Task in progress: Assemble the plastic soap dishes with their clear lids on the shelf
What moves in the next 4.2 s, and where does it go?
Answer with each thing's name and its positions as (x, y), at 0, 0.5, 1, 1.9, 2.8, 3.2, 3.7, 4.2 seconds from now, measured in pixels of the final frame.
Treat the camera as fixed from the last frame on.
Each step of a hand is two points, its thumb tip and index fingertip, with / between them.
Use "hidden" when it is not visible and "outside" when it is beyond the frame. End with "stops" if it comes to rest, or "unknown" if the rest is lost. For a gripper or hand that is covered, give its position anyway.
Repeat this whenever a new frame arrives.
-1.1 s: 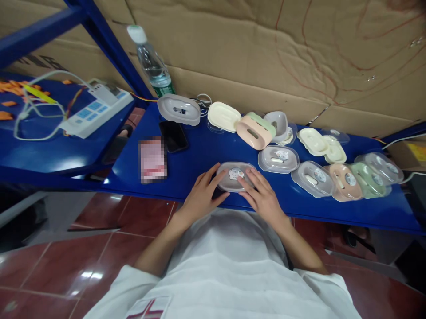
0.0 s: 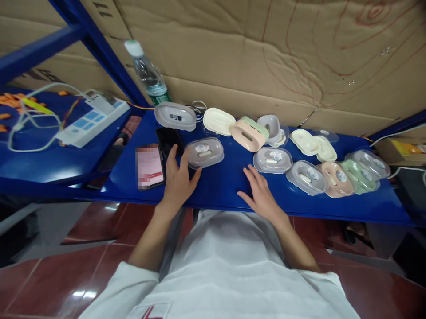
pink soap dish base: (248, 136) (248, 136) (248, 136) (250, 137) (244, 145) (238, 159) (240, 161) (240, 155)
green soap dish base: (256, 126) (256, 126) (256, 126) (256, 126) (256, 126) (256, 126) (252, 131) (251, 119)
left hand: (202, 170)/(193, 151) (204, 172)/(203, 159) (209, 177)/(213, 174) (236, 148)/(253, 132) (239, 143)/(245, 138) (231, 149)/(241, 145) (244, 161)/(246, 161) (247, 172)/(250, 158)
right hand: (240, 191)/(244, 167) (252, 167)/(250, 152) (277, 135)/(277, 126) (276, 137)/(281, 127) (274, 142)/(271, 137) (273, 141)/(273, 133) (254, 142)/(253, 139) (260, 123)/(254, 124)

